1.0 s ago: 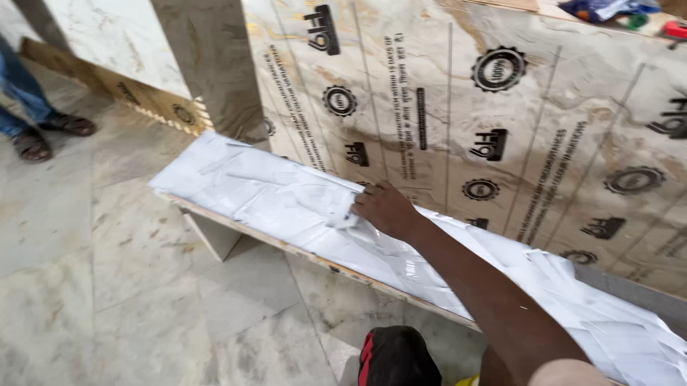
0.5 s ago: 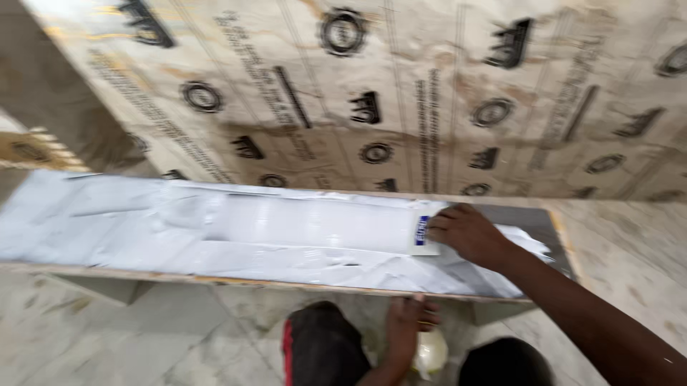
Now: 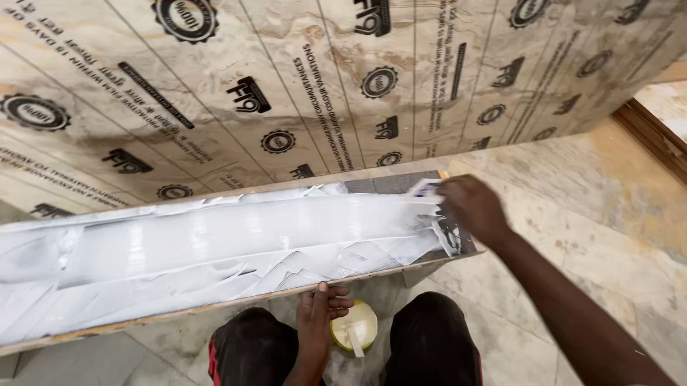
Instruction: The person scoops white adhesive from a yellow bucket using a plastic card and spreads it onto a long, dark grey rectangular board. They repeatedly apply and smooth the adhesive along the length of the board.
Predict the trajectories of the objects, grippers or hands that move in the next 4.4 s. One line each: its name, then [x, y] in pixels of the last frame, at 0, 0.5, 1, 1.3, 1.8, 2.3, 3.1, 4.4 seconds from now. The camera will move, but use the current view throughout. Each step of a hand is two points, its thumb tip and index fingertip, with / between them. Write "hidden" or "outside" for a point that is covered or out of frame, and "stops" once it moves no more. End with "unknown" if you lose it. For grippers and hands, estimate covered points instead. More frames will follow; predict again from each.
white plastic card with blue logo: [425, 192] [451, 209] [459, 162] [421, 159] [423, 148] [414, 157] [382, 181] [462, 232]
long dark grey board coated with white adhesive: [193, 252] [193, 252] [193, 252] [193, 252] [193, 252] [193, 252] [230, 252] [223, 253]
left hand: [321, 284]/[334, 286] [326, 290]/[345, 296] [454, 315]/[451, 310] [452, 276]/[435, 265] [442, 255]/[431, 246] [441, 254]/[436, 245] [440, 259]/[440, 259] [395, 284]/[416, 252]
right hand: [446, 205]/[440, 196] [460, 218]/[458, 207] [472, 164]/[465, 163] [433, 152]/[425, 152] [430, 142]/[428, 146] [421, 147]/[414, 148] [391, 175]/[385, 167] [473, 226]/[461, 227]

